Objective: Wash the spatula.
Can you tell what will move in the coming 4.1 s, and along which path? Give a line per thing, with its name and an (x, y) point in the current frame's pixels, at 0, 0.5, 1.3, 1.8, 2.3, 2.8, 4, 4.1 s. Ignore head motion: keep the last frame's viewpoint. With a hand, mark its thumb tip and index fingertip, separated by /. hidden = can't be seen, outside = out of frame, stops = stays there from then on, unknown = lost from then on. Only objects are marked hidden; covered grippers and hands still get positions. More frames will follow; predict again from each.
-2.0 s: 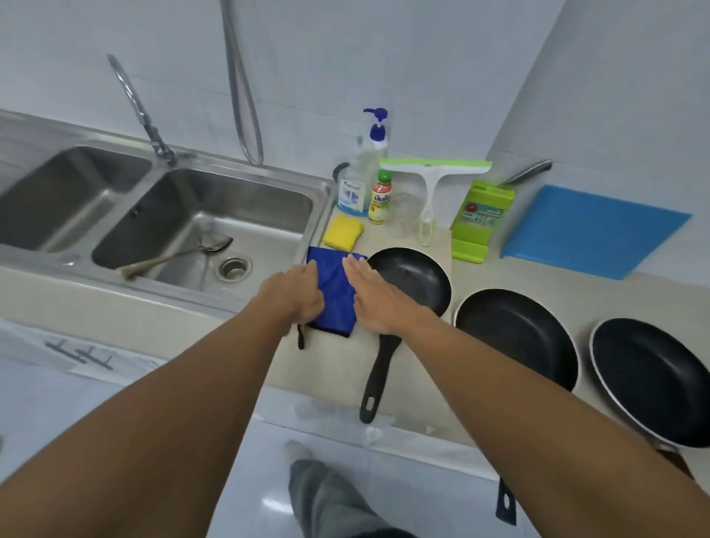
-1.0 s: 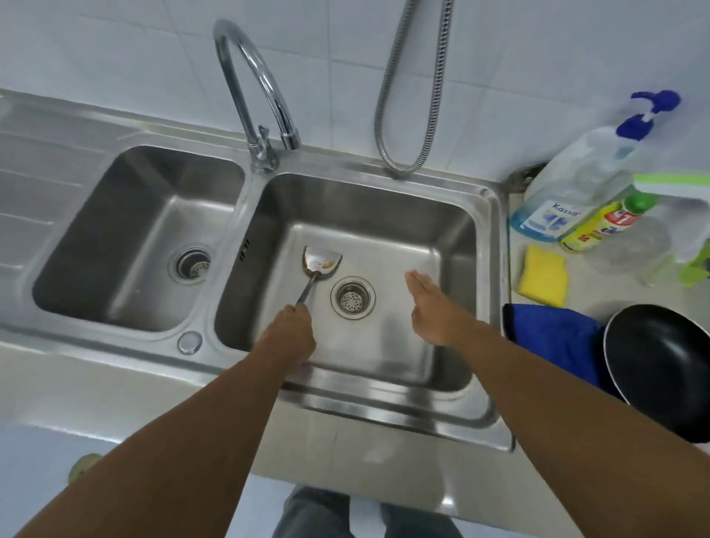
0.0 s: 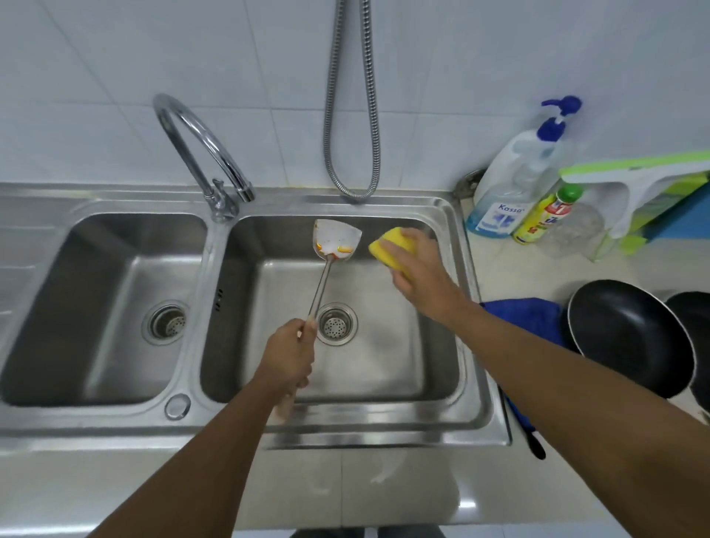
metal spatula with wooden handle: (314, 311) (302, 293) (293, 298) (305, 303) (305, 299) (295, 303) (346, 317) (334, 316)
yellow sponge: (392, 247) (330, 239) (349, 243) (343, 245) (337, 247) (344, 225) (500, 260) (500, 260)
left hand: (312, 317)/(314, 339) (297, 319)/(297, 342) (284, 325)/(285, 338) (293, 327)/(287, 352) (292, 323)/(284, 333) (282, 323)/(275, 323) (331, 329)/(341, 351) (322, 328)/(333, 350)
right hand: (400, 273)/(385, 244) (337, 246)/(327, 248) (361, 257)/(343, 250) (357, 256)/(334, 246) (356, 264)/(336, 252) (362, 227)/(343, 224) (462, 248)/(462, 230) (421, 243)/(409, 228)

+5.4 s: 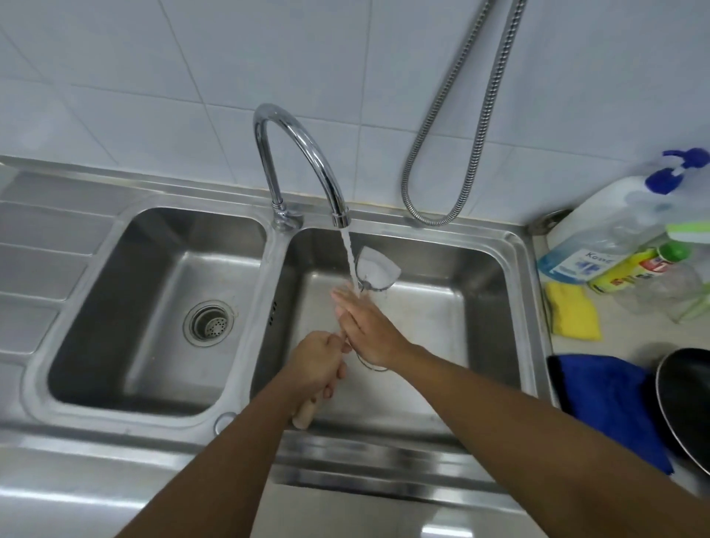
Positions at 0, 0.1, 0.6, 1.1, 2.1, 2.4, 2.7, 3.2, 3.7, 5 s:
metal spatula with wooden handle: (345, 331) (346, 331) (336, 344) (319, 345) (318, 326) (324, 332) (317, 334) (325, 330) (418, 370) (495, 405)
blue cloth: (610, 405) (610, 405) (610, 405) (610, 405) (610, 405) (610, 405) (610, 405) (610, 405) (610, 405) (534, 339)
left hand: (335, 331)/(348, 350) (332, 344)/(344, 361) (322, 360)/(330, 382) (305, 361)/(313, 382) (311, 343)/(303, 361) (315, 350)/(311, 368) (306, 348)/(304, 364) (314, 341)/(305, 372) (418, 380)/(401, 394) (481, 434)/(449, 465)
right hand: (338, 312)/(332, 296) (352, 301)/(356, 276) (368, 295)/(358, 273) (335, 312)/(331, 285) (361, 300)/(341, 263) (373, 267)/(353, 257) (330, 221)/(284, 214) (388, 270)/(377, 247) (524, 378)/(527, 341) (537, 300)/(530, 277)

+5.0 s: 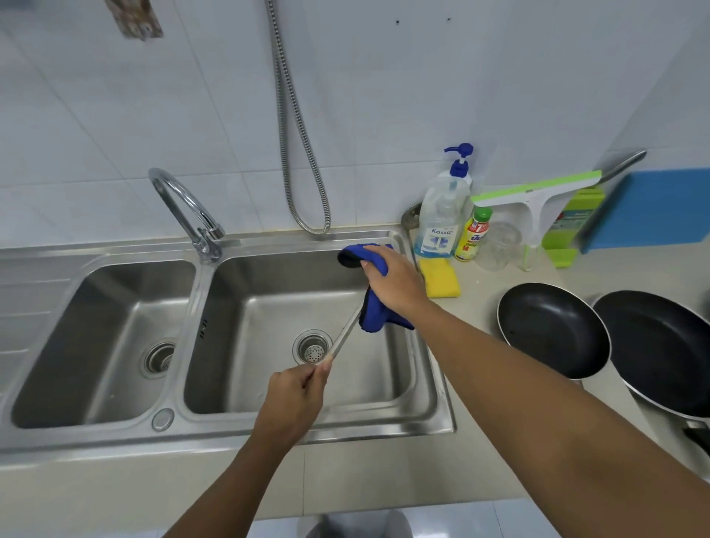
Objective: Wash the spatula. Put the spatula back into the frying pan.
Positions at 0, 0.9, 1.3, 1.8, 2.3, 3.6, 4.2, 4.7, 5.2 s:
metal spatula with wooden handle: (342, 338) (313, 304) (314, 307) (303, 304) (294, 294) (288, 300) (352, 329) (389, 331) (504, 327)
blue cloth: (375, 291) (322, 281) (337, 285) (363, 234) (338, 227) (359, 283) (463, 351) stops
left hand: (329, 359)/(317, 392) (313, 308)/(310, 332) (302, 316)/(303, 331) (292, 319)/(291, 334) (284, 308)/(280, 327) (275, 316)/(278, 335) (346, 346)/(350, 361) (384, 348)/(387, 360) (490, 370)/(482, 382)
right hand: (365, 261)/(362, 248) (345, 298)/(323, 273) (360, 307)/(333, 274) (367, 241)/(355, 218) (360, 249)/(336, 222) (381, 307)/(355, 282) (425, 348)/(438, 321) (412, 294)/(406, 301) (520, 296)/(512, 297)

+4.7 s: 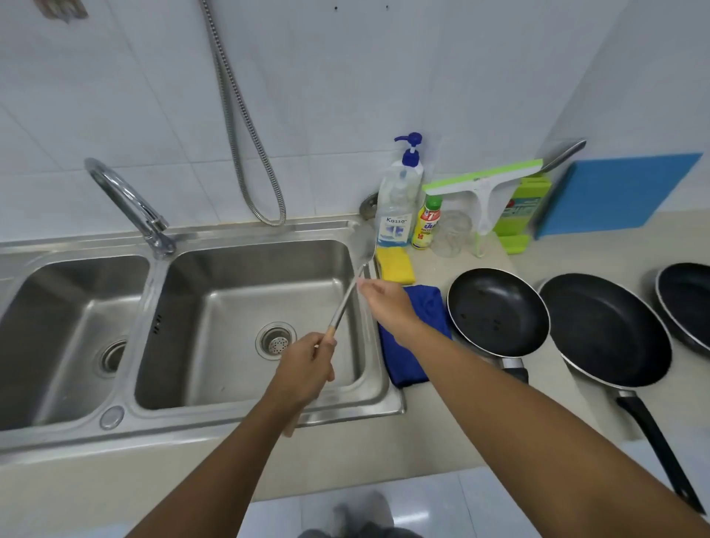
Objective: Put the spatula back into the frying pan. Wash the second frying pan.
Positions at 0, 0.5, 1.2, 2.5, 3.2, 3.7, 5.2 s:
metal spatula with wooden handle: (336, 318) (445, 310) outside outside outside stops
large black frying pan with white rim: (606, 329) (606, 329) (606, 329) (606, 329) (606, 329) (590, 328) (435, 314)
left hand: (330, 335)/(335, 346) (429, 351)/(424, 363) outside outside (638, 361)/(621, 347) (597, 387)/(578, 352) (429, 391)/(390, 356)
right hand: (361, 282)/(356, 289) (462, 281)/(455, 281) outside outside (697, 389)/(692, 395) (641, 406)/(623, 423) (503, 427)/(505, 452)

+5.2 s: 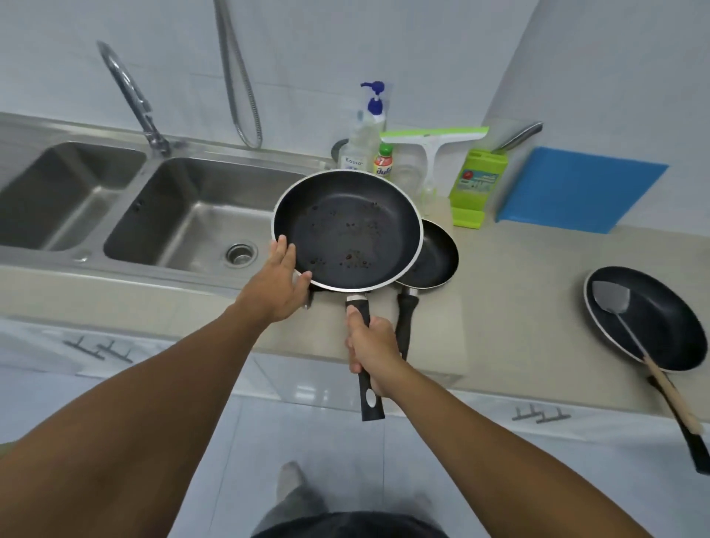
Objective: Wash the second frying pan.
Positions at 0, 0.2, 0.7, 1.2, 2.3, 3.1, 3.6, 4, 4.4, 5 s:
yellow sponge: (345, 202) (345, 202) (345, 202) (345, 202) (345, 202) (345, 202) (347, 203) (347, 196) (193, 114) (182, 121)
large black frying pan with white rim: (347, 231) (307, 223) (257, 203) (238, 197) (212, 183) (195, 181) (200, 187) (208, 191) stops
chrome faucet handle: (159, 142) (159, 142) (159, 142) (149, 126) (144, 135) (141, 127) stops
left hand: (307, 270)/(288, 242) (258, 260)/(245, 238) (201, 227)/(190, 205) (140, 147)/(146, 139) (122, 137)/(131, 128) (184, 204)/(200, 218) (168, 214)/(178, 225) (172, 218)/(177, 228) (164, 214)/(168, 224) (163, 217)/(161, 224)
right hand: (352, 306)/(351, 328) (306, 293)/(304, 313) (253, 257)/(252, 276) (223, 237)/(221, 252) (194, 220)/(194, 236) (162, 234)/(162, 233) (297, 195)/(310, 187) (321, 190)/(332, 183) (183, 122)/(172, 107) (176, 126)/(162, 107)

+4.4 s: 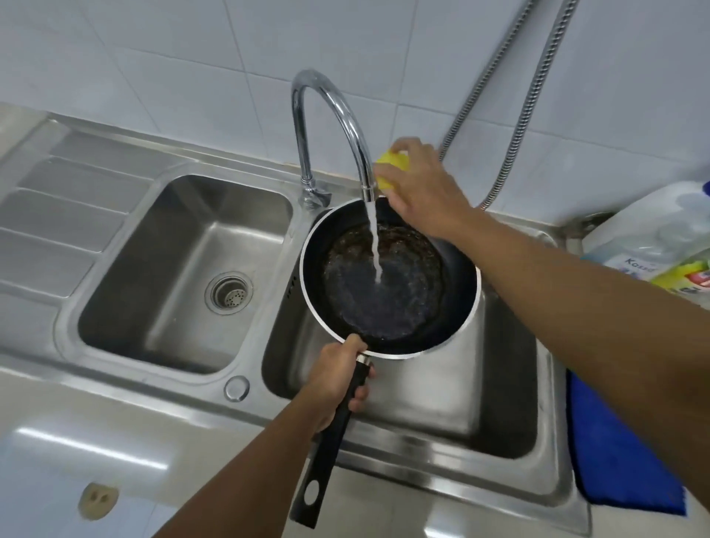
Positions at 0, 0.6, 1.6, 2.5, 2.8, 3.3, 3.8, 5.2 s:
yellow sponge: (390, 169) (366, 174) (410, 247) (389, 224) (362, 303) (389, 220) (393, 321) (582, 295)
large black frying pan with white rim: (389, 276) (384, 279) (401, 294) (405, 274) (397, 266) (399, 272) (395, 282) (414, 308)
left hand: (363, 346)/(369, 364) (362, 352)/(360, 366) (366, 380)/(359, 384) (368, 367)/(360, 376) (367, 361)/(365, 363) (368, 366)/(359, 374) (359, 371)/(354, 376) (377, 395)/(374, 400)
right hand: (390, 192)/(377, 167) (372, 193)/(356, 164) (408, 258)/(406, 254) (390, 243)/(384, 230) (371, 321)/(359, 314) (385, 240)/(381, 217) (397, 333)/(385, 329) (572, 313)/(589, 309)

